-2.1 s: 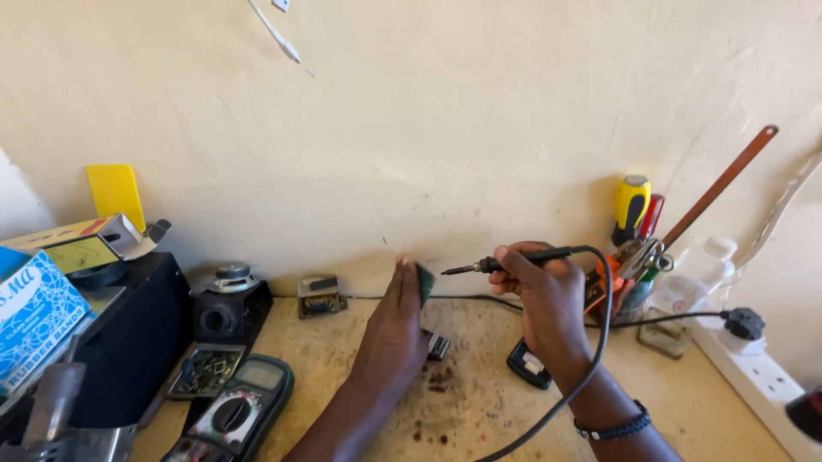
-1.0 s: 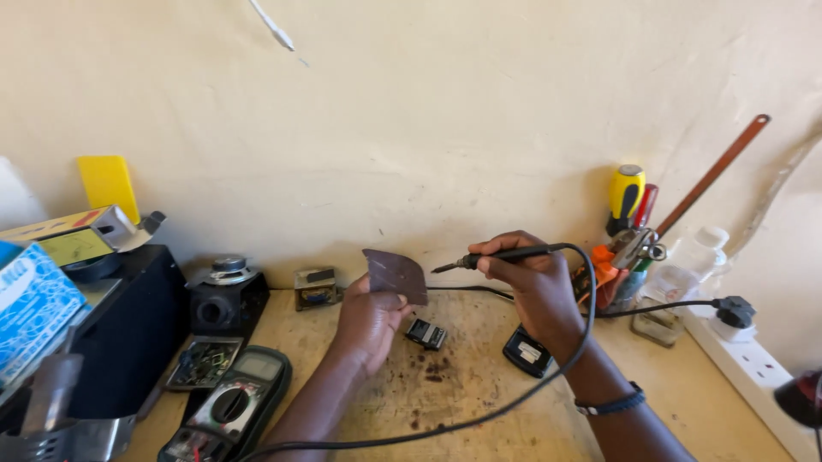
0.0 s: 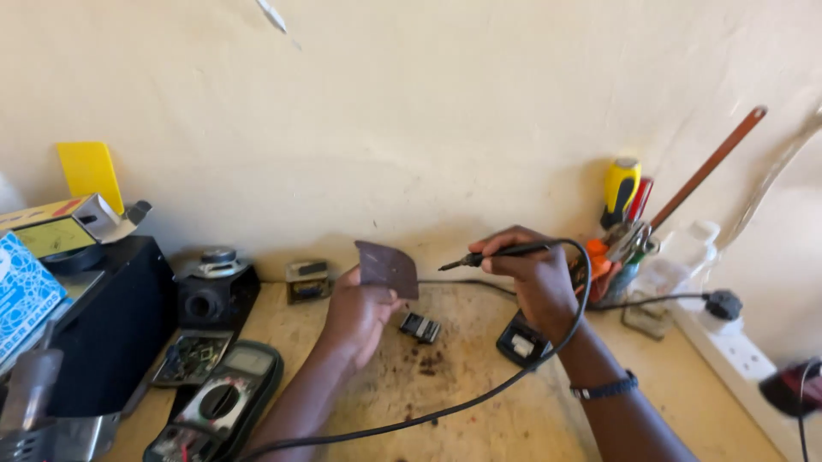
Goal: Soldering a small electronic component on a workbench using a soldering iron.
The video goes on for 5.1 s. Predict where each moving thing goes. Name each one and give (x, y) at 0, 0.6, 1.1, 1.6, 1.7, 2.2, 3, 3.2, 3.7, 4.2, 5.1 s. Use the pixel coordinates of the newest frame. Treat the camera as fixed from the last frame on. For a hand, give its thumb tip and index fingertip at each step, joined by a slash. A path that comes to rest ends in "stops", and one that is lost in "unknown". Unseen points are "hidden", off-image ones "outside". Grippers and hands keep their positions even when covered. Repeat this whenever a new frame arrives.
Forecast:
black corded soldering iron: (489, 257) (485, 247) (492, 246) (498, 242) (499, 241) (488, 246) (502, 233) (487, 238) (484, 243) (497, 233) (487, 242)
brown sandpaper piece with green backing: (388, 269) (399, 272) (423, 267) (425, 286) (410, 264) (400, 267) (402, 265) (404, 266) (424, 264) (423, 280) (405, 262)
left hand: (393, 303)/(396, 274) (406, 307)/(407, 279) (405, 301)/(411, 237) (409, 307)/(410, 261) (402, 298)/(399, 250) (405, 292)/(406, 266) (408, 294)/(411, 264) (412, 293)/(413, 258) (403, 285)/(419, 230) (398, 301)/(412, 260) (410, 290)/(415, 259)
right hand: (476, 267)/(482, 250) (492, 244)/(491, 232) (497, 236)/(494, 242) (504, 233)/(500, 237) (508, 233)/(508, 237) (493, 245)/(499, 232) (504, 231)/(516, 225) (490, 232)/(502, 226) (485, 238)/(499, 231) (505, 229)/(515, 222) (494, 241)/(508, 229)

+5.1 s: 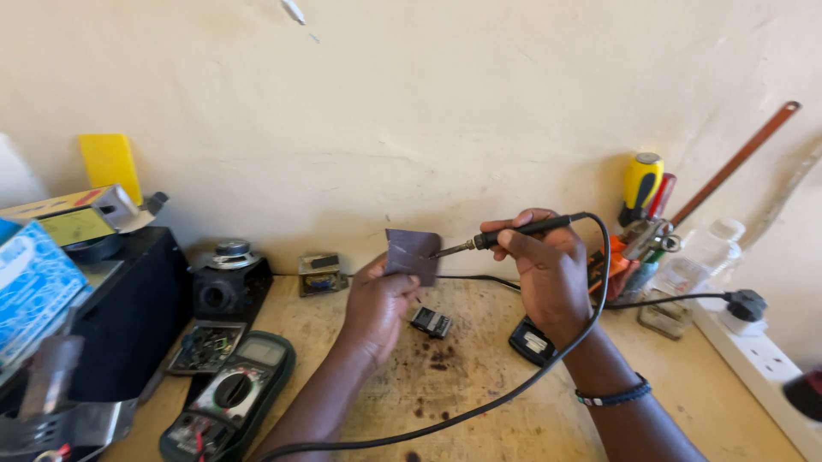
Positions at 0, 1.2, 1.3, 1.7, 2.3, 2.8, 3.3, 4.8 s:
black corded soldering iron: (497, 236) (495, 237) (500, 235) (510, 230) (504, 231) (513, 228) (510, 235) (500, 230)
brown sandpaper piece with green backing: (412, 255) (444, 266) (444, 283) (415, 247) (405, 255) (406, 253) (410, 250) (414, 254)
left hand: (417, 284)/(423, 253) (416, 282)/(438, 247) (422, 297)/(437, 267) (400, 283)/(414, 254) (409, 281)/(413, 253) (407, 281)/(410, 252) (413, 280)/(409, 244) (416, 280)/(416, 253)
right hand: (504, 236)/(519, 223) (497, 233)/(508, 224) (505, 231)/(518, 223) (528, 227)/(537, 221) (511, 221)/(524, 219) (523, 217)/(531, 223) (521, 221)/(529, 234) (512, 216)/(521, 215)

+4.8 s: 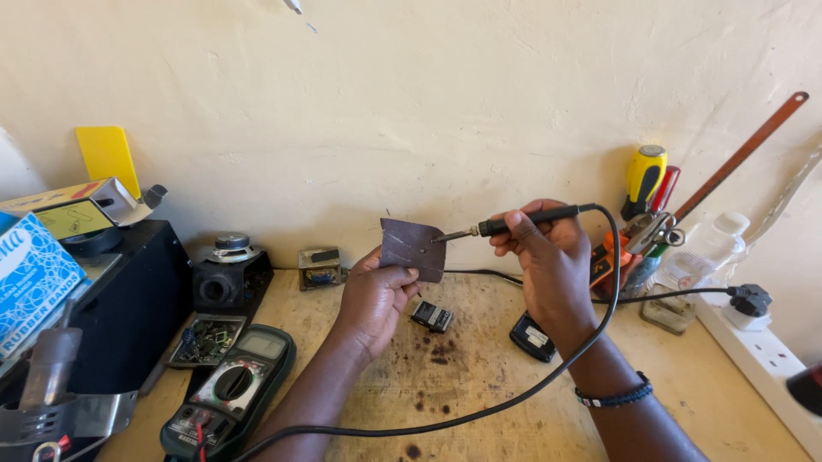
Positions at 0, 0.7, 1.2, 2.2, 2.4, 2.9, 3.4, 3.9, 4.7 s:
black corded soldering iron: (501, 225) (512, 240) (503, 254) (502, 258) (504, 258) (492, 268) (479, 274) (475, 275) (481, 270)
brown sandpaper piece with green backing: (414, 249) (378, 276) (408, 289) (364, 293) (353, 293) stops
small black circuit board component: (432, 316) (432, 316) (432, 316) (418, 276) (435, 292) stops
left hand: (416, 276)/(416, 248) (365, 269)/(368, 240) (376, 280)/(373, 268) (405, 269)/(410, 272) (425, 281)/(428, 280) stops
right hand: (513, 211)/(522, 210) (514, 225)/(526, 224) (497, 242)/(505, 235) (500, 246)/(505, 238) (501, 246)/(507, 237) (487, 257)/(489, 247) (467, 261)/(473, 255) (466, 260)/(472, 256) (473, 255)/(478, 251)

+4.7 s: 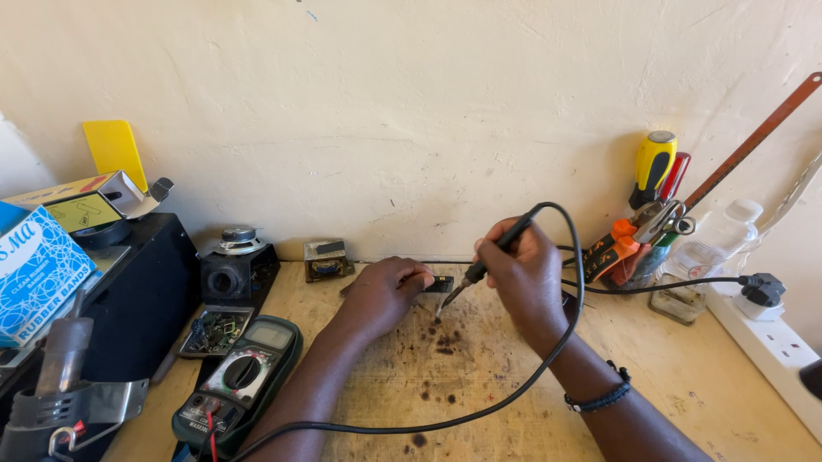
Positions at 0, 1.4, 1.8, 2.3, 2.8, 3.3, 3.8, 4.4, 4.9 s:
right hand: (478, 245)/(483, 242) (490, 232)/(499, 229) stops

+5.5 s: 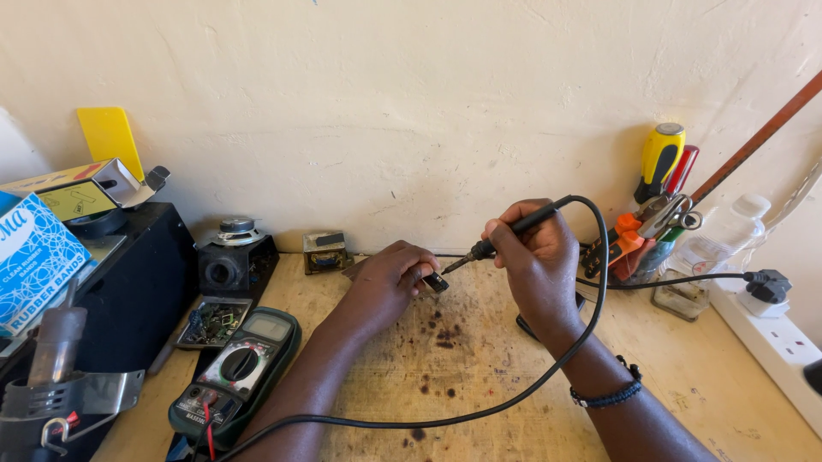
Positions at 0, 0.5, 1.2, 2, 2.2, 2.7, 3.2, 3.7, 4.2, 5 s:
small black circuit board component: (435, 281) (423, 268) (424, 270) (437, 281) stops
left hand: (426, 266)/(432, 267) (411, 253)/(419, 254) (413, 255)/(423, 256) (429, 264)/(434, 266) stops
right hand: (493, 223)/(503, 223) (483, 235)/(489, 234) (482, 238)/(485, 235) (496, 220)/(505, 219) (495, 220)/(504, 219) (493, 222)/(502, 221) (493, 223)/(502, 221) (495, 221)/(504, 219) stops

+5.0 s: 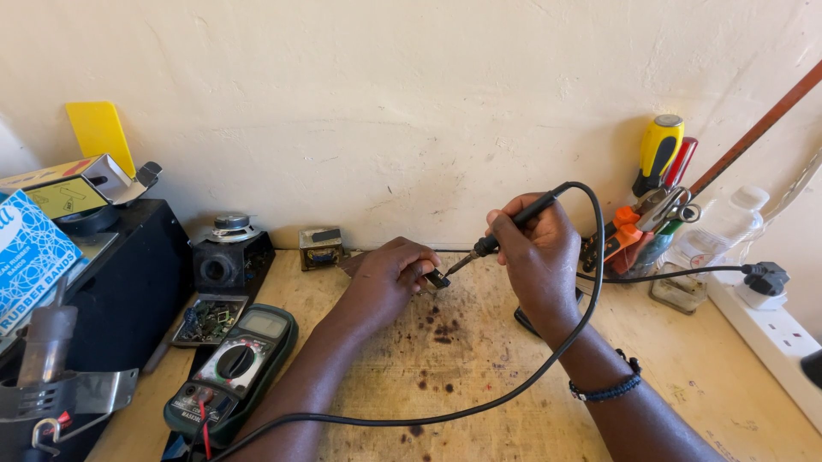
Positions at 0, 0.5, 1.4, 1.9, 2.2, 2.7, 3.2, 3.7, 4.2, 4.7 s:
black corded soldering iron: (497, 237) (496, 238) (496, 237) (499, 236) (497, 237) (498, 236) (497, 237) (502, 227) (478, 243) (477, 247)
small black circuit board component: (437, 278) (436, 278) (437, 277) (438, 279) (438, 277) (437, 277) (436, 277) (429, 258) (434, 246) (440, 248)
left hand: (428, 262)/(434, 264) (429, 262)/(434, 264) (428, 262)/(434, 263) (429, 263)/(434, 264) (430, 262)/(435, 263) (429, 262)/(434, 264) (427, 262)/(434, 262) (413, 246)/(421, 244) (414, 238)/(425, 230) (422, 243)/(434, 235)
right hand: (496, 213)/(505, 211) (494, 214)/(503, 213) (495, 213)/(505, 212) (498, 211)/(508, 211) (495, 213)/(504, 212) (498, 211)/(507, 210) (497, 212)/(506, 211) (501, 207)/(510, 207) (451, 259)/(451, 246) (452, 255)/(452, 245)

